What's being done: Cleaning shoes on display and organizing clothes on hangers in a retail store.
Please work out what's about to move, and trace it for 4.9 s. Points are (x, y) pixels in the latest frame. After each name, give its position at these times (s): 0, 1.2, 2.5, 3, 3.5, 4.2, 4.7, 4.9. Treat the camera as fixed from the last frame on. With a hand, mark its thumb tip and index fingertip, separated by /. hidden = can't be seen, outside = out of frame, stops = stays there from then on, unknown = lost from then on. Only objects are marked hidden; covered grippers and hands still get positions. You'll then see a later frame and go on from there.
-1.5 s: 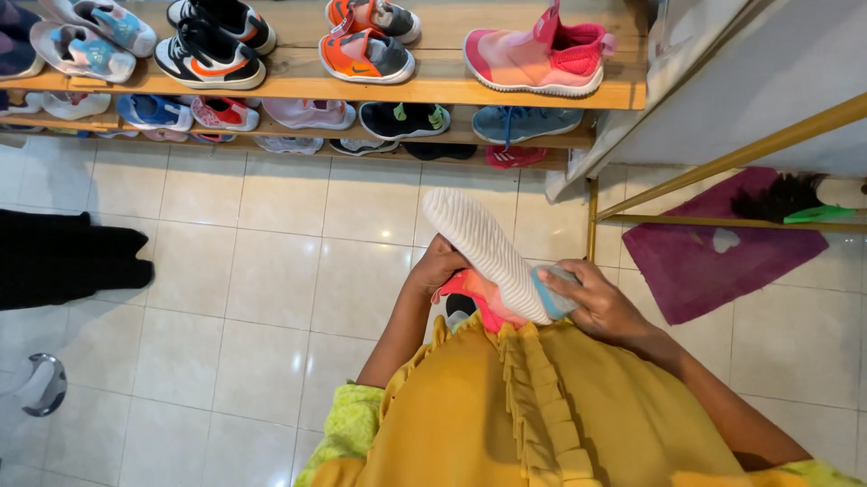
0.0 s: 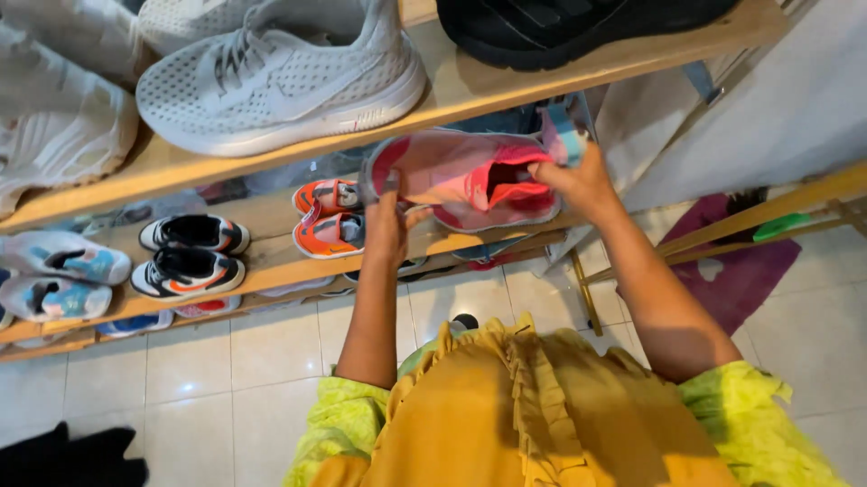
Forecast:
pink slip-on shoe: (461, 183) (456, 146) hidden hidden hidden hidden hidden hidden
small blue cleaning brush: (562, 135) (653, 297) outside outside outside outside outside hidden
left hand: (399, 176)/(391, 162) (427, 159)/(409, 167) unknown
right hand: (535, 171)/(544, 142) (628, 293)/(648, 282) outside outside outside outside outside outside

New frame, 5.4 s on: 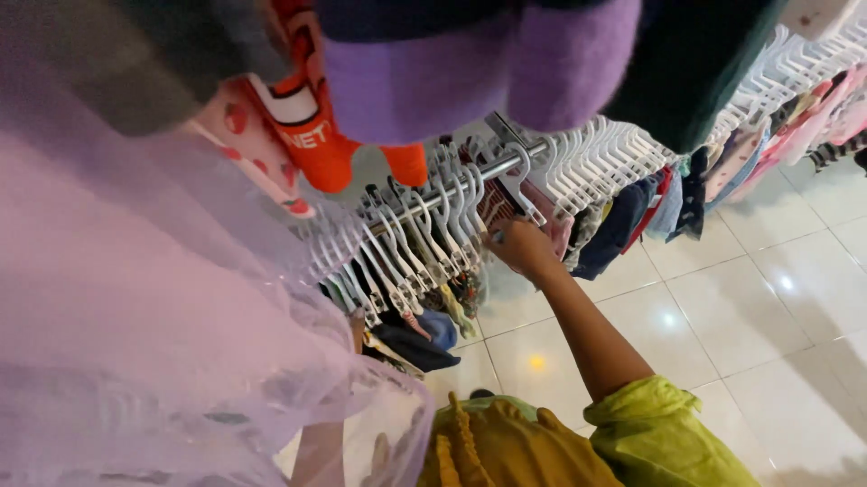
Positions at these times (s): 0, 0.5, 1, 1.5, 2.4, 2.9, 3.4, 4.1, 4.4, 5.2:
pale yellow garment on hanger: (457, 308) (457, 308) (457, 308) (457, 308) (457, 308) (463, 265) (481, 302) (481, 302) hidden hidden
left hand: (351, 344)/(336, 328) (364, 370)/(348, 358) (360, 327)/(344, 320) (358, 319)/(345, 315) (369, 315)/(336, 300) (369, 316)/(320, 301) (369, 318)/(317, 306) (372, 317)/(320, 301) (320, 357)/(276, 336) (287, 303)/(256, 270)
right hand: (484, 238)/(492, 236) (489, 251)/(487, 223) (496, 221)/(504, 214) (458, 240)/(464, 219) (451, 249)/(476, 242) (460, 242)/(485, 232) (422, 270)/(451, 255) (351, 302)/(361, 279) (361, 292)/(367, 269) (414, 262)/(424, 259)

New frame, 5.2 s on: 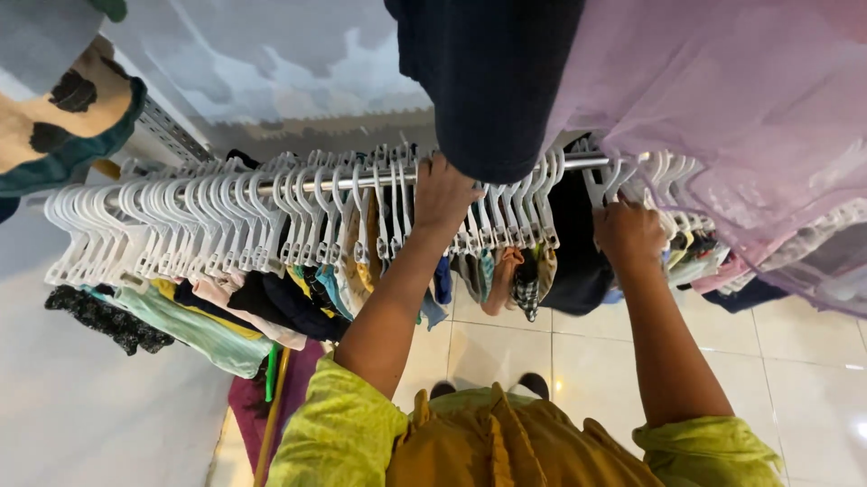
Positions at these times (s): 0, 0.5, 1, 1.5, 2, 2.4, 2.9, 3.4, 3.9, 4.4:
navy garment on hanger: (577, 257) (560, 287) (589, 298) (589, 298) (589, 298) hidden hidden hidden hidden hidden
peach garment on hanger: (501, 281) (501, 281) (501, 281) (501, 281) (503, 308) (513, 291) (562, 276) stops
left hand: (482, 200)/(470, 160) (493, 203)/(478, 165) (494, 180)/(470, 141) (483, 198)/(467, 144) (422, 216)/(398, 177) (387, 219)/(354, 165) (180, 212)/(134, 166) (197, 214)/(146, 184) (273, 207)/(265, 163) (367, 220)/(350, 159)
right hand: (604, 211)/(610, 214) (525, 221)/(543, 207) (556, 216)/(565, 205) (539, 215)/(571, 210) (463, 245)/(468, 206) (499, 225)/(509, 191) (346, 242)/(358, 205) (351, 239)/(366, 208) (433, 233)/(438, 209) (460, 225)/(478, 203)

